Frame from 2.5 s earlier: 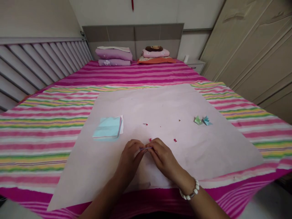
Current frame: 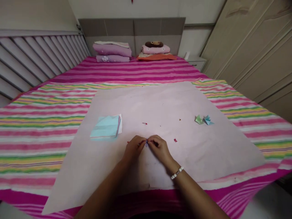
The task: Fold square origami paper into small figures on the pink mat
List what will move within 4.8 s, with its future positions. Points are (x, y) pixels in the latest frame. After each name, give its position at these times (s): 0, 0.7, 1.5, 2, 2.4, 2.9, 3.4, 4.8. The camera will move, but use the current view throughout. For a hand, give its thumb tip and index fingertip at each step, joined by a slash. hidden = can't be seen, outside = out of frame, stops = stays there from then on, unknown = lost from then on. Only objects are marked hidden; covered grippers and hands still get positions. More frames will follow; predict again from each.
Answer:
purple origami figure: (146, 144) (145, 142) (147, 142) (146, 143) (145, 141) (159, 132) (191, 119) (189, 120)
small blue origami figure: (208, 120) (208, 120) (208, 120) (208, 120) (208, 120) (208, 120) (208, 120) (214, 117)
left hand: (144, 142)/(147, 142) (140, 143)/(141, 142) (142, 144)/(146, 143) (144, 143)/(147, 143) (144, 141)/(147, 141) (146, 138)/(146, 133) (139, 143)/(139, 141) (138, 144)/(137, 141)
right hand: (149, 141)/(147, 143) (151, 142)/(149, 142) (152, 143)/(149, 142) (153, 143)/(148, 142) (153, 144)/(149, 144) (169, 136)/(164, 136) (196, 123)/(193, 123) (220, 120)/(216, 118)

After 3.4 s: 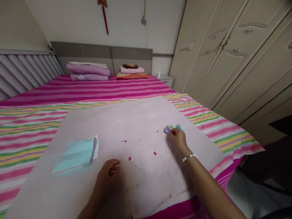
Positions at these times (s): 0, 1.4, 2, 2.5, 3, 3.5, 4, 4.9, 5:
purple origami figure: (167, 130) (166, 131) (166, 131) (166, 131) (166, 131) (174, 131) stops
green origami figure: (172, 127) (172, 127) (172, 129) (181, 127) stops
small blue origami figure: (179, 127) (184, 126) (186, 127) stops
left hand: (118, 167)/(119, 163) (118, 167)/(117, 164) (118, 167)/(118, 165) (118, 167)/(118, 165) (118, 167)/(118, 165) (98, 164)/(100, 161) (89, 154)/(76, 142) (80, 154)/(79, 153) (80, 154)/(79, 153)
right hand: (171, 133)/(169, 133) (188, 128)/(186, 127) (174, 131)/(174, 130) (184, 128)/(183, 129) (168, 132)/(167, 132) (177, 130)/(178, 129) (130, 166)/(127, 167) (101, 157)/(95, 153) (98, 153)/(92, 148)

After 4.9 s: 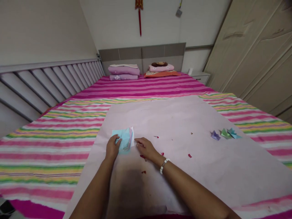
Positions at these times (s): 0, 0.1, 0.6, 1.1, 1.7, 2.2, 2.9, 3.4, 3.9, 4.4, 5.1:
light blue paper sheet: (122, 139) (122, 139) (122, 139) (121, 139) (120, 135) (140, 142) (163, 168) (162, 171) (161, 167) (154, 169) (159, 173)
left hand: (121, 139)/(120, 138) (121, 139)/(120, 138) (120, 139)/(120, 138) (120, 139)/(120, 138) (117, 139)/(115, 133) (116, 141)/(116, 136) (154, 182)/(153, 159) (149, 176)/(151, 169) (152, 164)/(138, 149) (152, 160)/(150, 157) (158, 168)/(159, 165)
right hand: (138, 145)/(133, 140) (135, 141)/(130, 136) (131, 138)/(127, 129) (127, 139)/(123, 134) (128, 133)/(129, 137) (150, 140)/(148, 140) (174, 162)/(171, 146) (174, 179)/(170, 167) (171, 164)/(172, 153) (173, 170)/(171, 153) (171, 184)/(161, 180)

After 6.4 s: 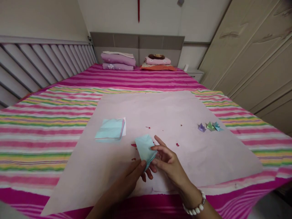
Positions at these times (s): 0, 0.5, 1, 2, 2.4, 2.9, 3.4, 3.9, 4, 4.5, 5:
light blue paper sheet: (146, 150) (148, 150) (148, 146) (147, 155) (148, 158) (148, 159) (148, 159) (145, 159) (145, 161) (145, 159) (147, 156)
left hand: (145, 160)/(156, 170) (151, 167)/(157, 176) (157, 166)/(154, 170) (145, 153)/(147, 152) (141, 157)/(134, 155) (145, 168)/(146, 152) (145, 165)/(145, 156) (142, 156)/(141, 147) (143, 156)/(144, 156) (141, 154)/(141, 156) (139, 157)/(137, 146)
right hand: (153, 160)/(153, 150) (152, 158)/(151, 142) (151, 155)/(152, 154) (153, 153)/(155, 157) (153, 156)/(153, 154) (154, 158)/(153, 148) (156, 156)/(154, 149) (154, 157)/(152, 150) (153, 158)/(150, 152) (150, 169)/(148, 148) (153, 154)/(152, 156)

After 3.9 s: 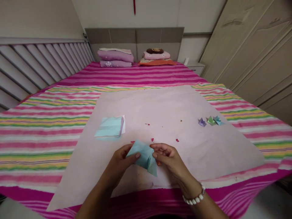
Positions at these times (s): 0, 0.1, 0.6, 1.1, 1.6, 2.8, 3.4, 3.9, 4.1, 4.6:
light blue paper sheet: (143, 156) (143, 158) (143, 156) (146, 152) (145, 156) (145, 148) (145, 150) (148, 145) (148, 151) (148, 171)
left hand: (140, 152)/(140, 143) (141, 153)/(143, 153) (140, 151)/(140, 153) (137, 153)/(136, 143) (141, 158)/(140, 145) (144, 152)/(139, 136) (146, 156)/(139, 136) (147, 154)/(148, 150) (149, 154)/(150, 154) (141, 156)/(145, 157)
right hand: (153, 154)/(151, 147) (151, 154)/(149, 149) (148, 165)/(146, 145) (152, 150)/(151, 152) (152, 155)/(149, 151) (157, 148)/(151, 140) (150, 162)/(150, 161) (155, 147)/(155, 135) (152, 149)/(150, 149) (159, 161)/(154, 166)

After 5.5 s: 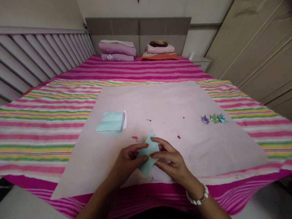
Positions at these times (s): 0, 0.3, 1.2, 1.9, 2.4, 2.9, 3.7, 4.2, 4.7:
light blue paper sheet: (149, 153) (149, 150) (151, 148) (158, 150) (156, 154) (151, 156) (148, 152) (149, 152) (145, 161)
left hand: (149, 158)/(148, 146) (148, 158)/(148, 146) (154, 159)/(149, 147) (142, 148)/(146, 152) (147, 153)/(149, 151) (148, 152)/(148, 142) (147, 147)/(148, 152) (150, 151)/(147, 159) (148, 143)/(143, 153)
right hand: (154, 162)/(150, 158) (152, 162)/(153, 162) (155, 149)/(157, 152) (157, 151)/(153, 150) (157, 154)/(153, 151) (154, 156)/(151, 159) (152, 151)/(154, 152) (152, 152)/(152, 154) (148, 156)/(150, 161)

